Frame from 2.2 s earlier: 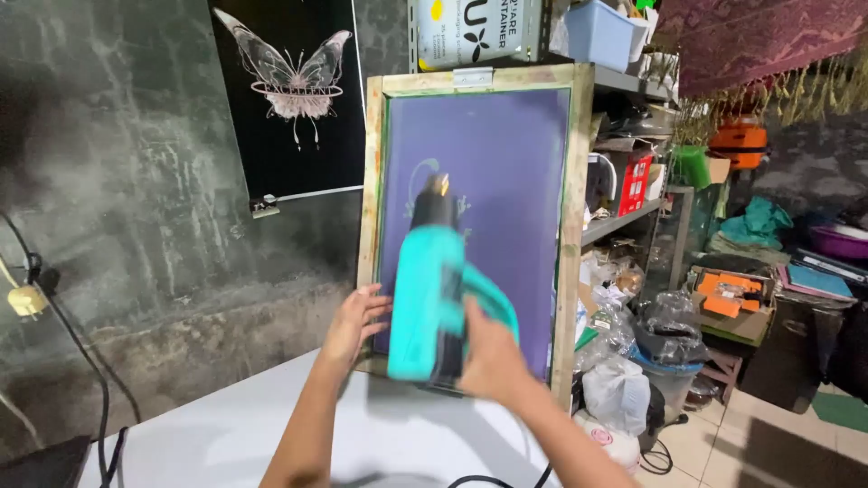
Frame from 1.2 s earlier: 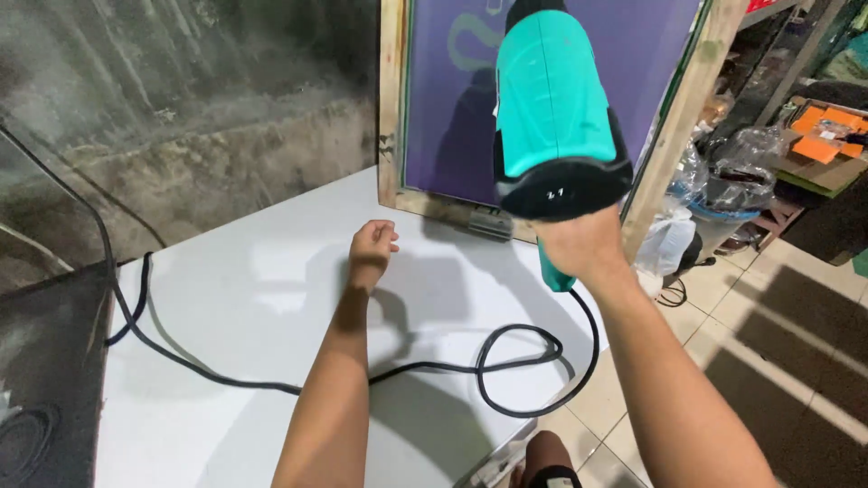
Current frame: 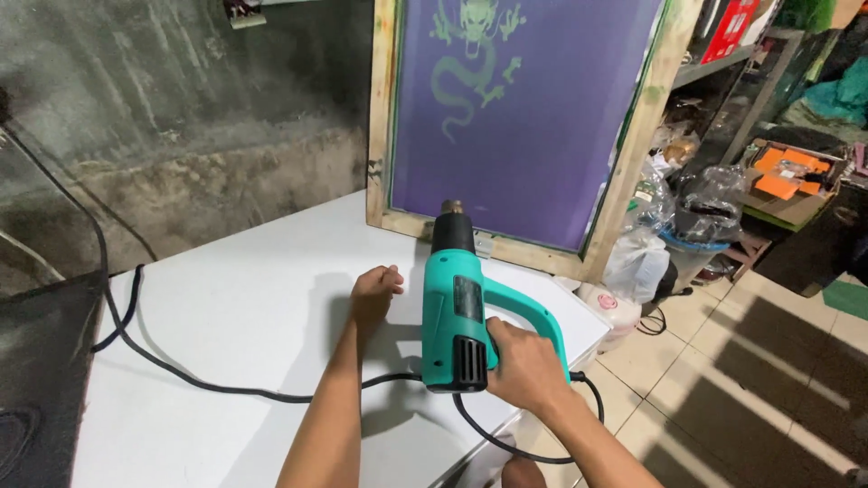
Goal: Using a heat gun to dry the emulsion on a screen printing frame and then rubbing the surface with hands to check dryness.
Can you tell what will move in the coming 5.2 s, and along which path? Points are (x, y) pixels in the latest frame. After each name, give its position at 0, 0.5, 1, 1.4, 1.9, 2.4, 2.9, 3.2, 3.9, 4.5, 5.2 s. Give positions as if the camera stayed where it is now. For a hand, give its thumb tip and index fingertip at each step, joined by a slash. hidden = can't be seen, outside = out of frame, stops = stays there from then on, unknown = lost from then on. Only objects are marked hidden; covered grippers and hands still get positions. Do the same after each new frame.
teal heat gun: (461, 309) (456, 313) (454, 315) (444, 294) (450, 269) (461, 168) outside outside outside outside (452, 50)
left hand: (392, 269)/(401, 286) (394, 277)/(404, 282) (395, 290)/(401, 287) (389, 272)/(398, 275) (394, 236)/(406, 238) (394, 197)/(408, 200) (389, 168)/(363, 158) (386, 166)/(366, 160) (385, 214)/(364, 201) (377, 192)/(381, 184) (387, 258)/(392, 253)
right hand: (488, 365)/(497, 347) (478, 368)/(488, 347) (483, 372)/(484, 347) (453, 337)/(476, 325) (440, 326)/(481, 306) (470, 236)/(474, 192) (429, 24)/(444, 37) outside/(443, 5) outside (487, 60)/(489, 62) (447, 105)/(461, 102)

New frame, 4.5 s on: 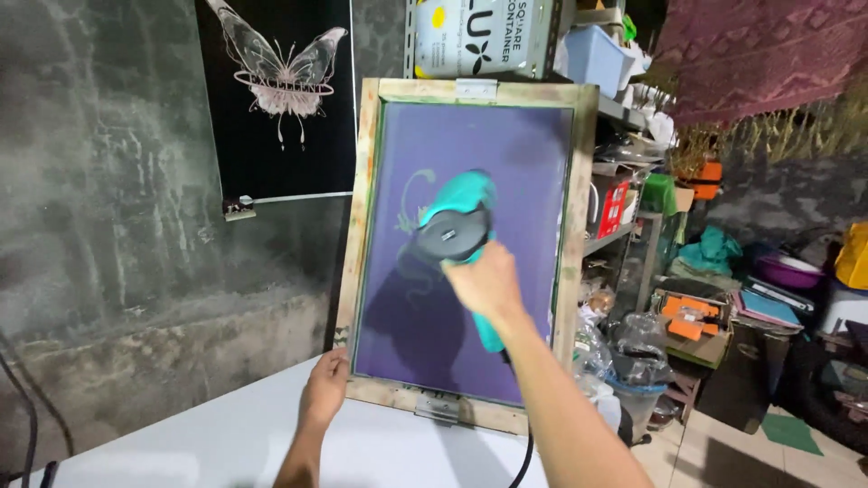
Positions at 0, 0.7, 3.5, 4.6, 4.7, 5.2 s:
teal heat gun: (457, 221) (422, 254) outside outside outside (266, 480)
wooden screen printing frame with purple mesh: (468, 258) (468, 258) (468, 258) (468, 258) (468, 258) (463, 185)
left hand: (342, 361)/(346, 352) (350, 433)/(355, 426) (286, 469)/(301, 487) (412, 457)/(409, 469) (390, 465)/(376, 477) (372, 348)/(361, 355)
right hand: (449, 260)/(449, 260) (420, 295)/(429, 289) outside (420, 486)/(419, 454) outside/(417, 474) (507, 342)/(501, 342)

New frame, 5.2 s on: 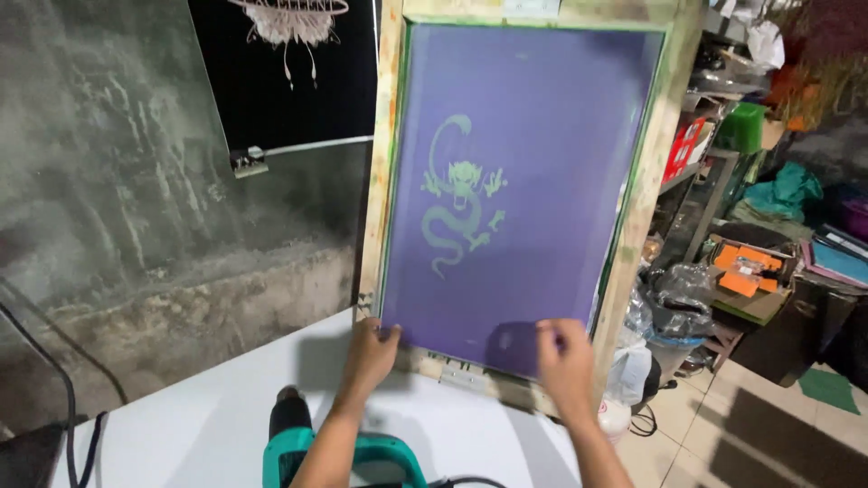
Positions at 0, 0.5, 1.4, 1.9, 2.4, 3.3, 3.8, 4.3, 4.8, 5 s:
wooden screen printing frame with purple mesh: (511, 206) (511, 175) (492, 132) (500, 221) (554, 315) (557, 320) (588, 308) (556, 299) (611, 392) (621, 364)
left hand: (397, 325)/(385, 328) (374, 267)/(343, 264) (322, 255)/(326, 254) (282, 327)/(252, 314) (373, 349)/(341, 320) (381, 323)/(345, 300) (384, 310)/(367, 294) (370, 316)/(348, 315) (363, 335)/(334, 331) (385, 316)/(356, 305)
right hand: (544, 330)/(537, 329) (626, 238)/(634, 255) (621, 212)/(608, 245) (636, 238)/(616, 279) (709, 278)/(685, 289) (677, 284)/(666, 278) (714, 313)/(672, 297) (655, 303)/(660, 319) (687, 334)/(686, 337) (716, 323)/(708, 332)

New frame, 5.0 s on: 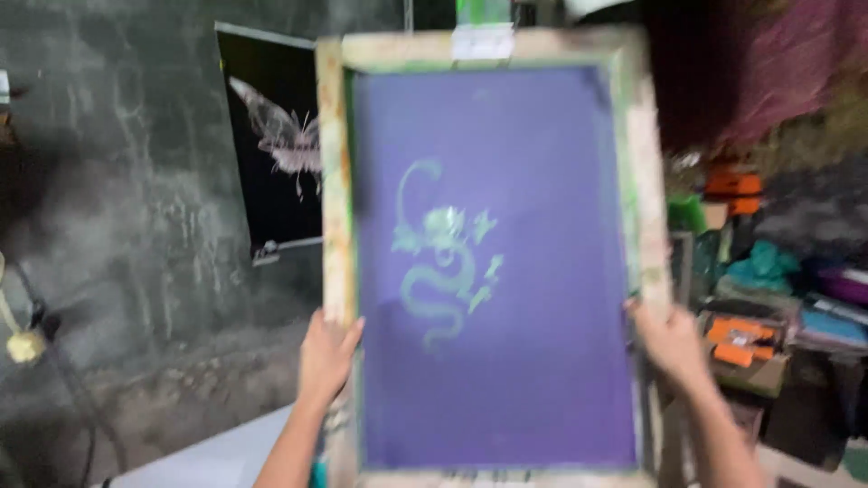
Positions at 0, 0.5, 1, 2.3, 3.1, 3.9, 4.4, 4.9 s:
teal heat gun: (319, 473) (319, 473) (319, 473) (319, 473) (319, 473) outside outside outside
wooden screen printing frame with purple mesh: (491, 264) (489, 267) (488, 274) (488, 290) (500, 294) stops
left hand: (361, 323)/(339, 321) (380, 320)/(366, 318) (387, 314)/(375, 315) (407, 355)/(373, 336) (393, 477)/(393, 472) outside unknown
right hand: (631, 304)/(633, 317) (596, 328)/(610, 343) (586, 332)/(599, 348) (588, 333)/(629, 316) (422, 480)/(411, 460) outside unknown

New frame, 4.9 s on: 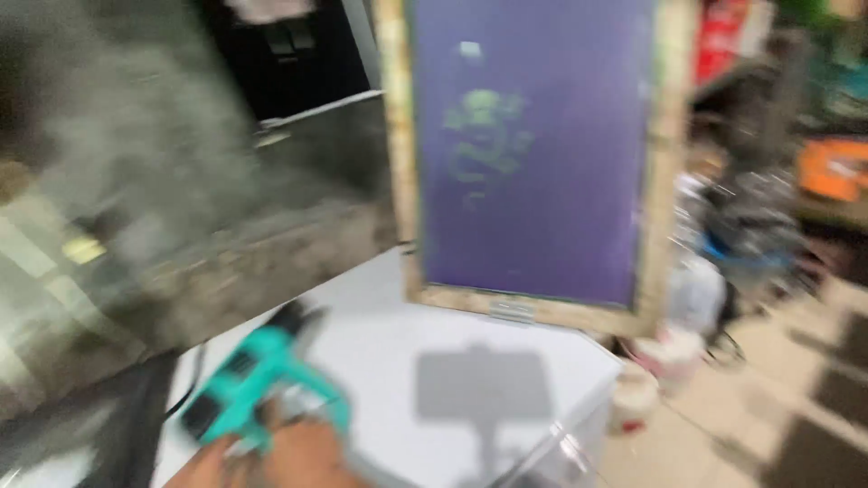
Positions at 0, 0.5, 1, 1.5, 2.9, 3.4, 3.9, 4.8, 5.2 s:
teal heat gun: (255, 380) (286, 373) outside outside outside stops
wooden screen printing frame with purple mesh: (533, 136) (533, 136) (533, 136) (533, 136) (534, 146) (528, 134) (514, 141) (312, 184) (324, 234)
left hand: (254, 453)/(252, 431) (264, 416)/(242, 415) outside outside (437, 303)/(411, 288) (418, 249)/(397, 249) (409, 252)/(400, 266) (188, 422)/(166, 446) (238, 451)/(228, 453)
right hand: (266, 450)/(288, 395) (289, 443)/(318, 389) outside outside (650, 239)/(695, 227) (640, 234)/(652, 242) (639, 235)/(650, 245) (503, 249)/(511, 255) (524, 279)/(529, 248)

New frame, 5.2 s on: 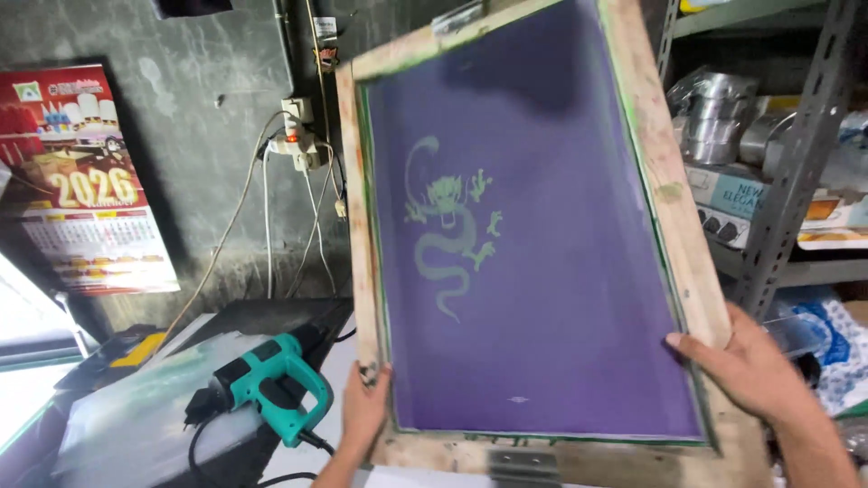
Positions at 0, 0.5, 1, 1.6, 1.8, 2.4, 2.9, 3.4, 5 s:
wooden screen printing frame with purple mesh: (518, 233) (557, 241) (544, 250) (562, 312) (549, 298) (524, 334) (451, 359) (427, 375) (489, 392)
left hand: (389, 365)/(380, 365) (442, 379)/(425, 372) (488, 400)/(461, 383) (626, 92)/(613, 58) (582, 93)/(598, 82) (429, 152)/(497, 165) (302, 218)/(363, 215) (283, 333)/(311, 339) (386, 431)/(359, 440)
right hand: (672, 338)/(688, 316) (696, 235)/(712, 227) (647, 102)/(672, 124) (631, 146)/(622, 133) (561, 146)/(575, 144) (600, 172)/(602, 219) (612, 474)/outside (613, 462)/outside unknown

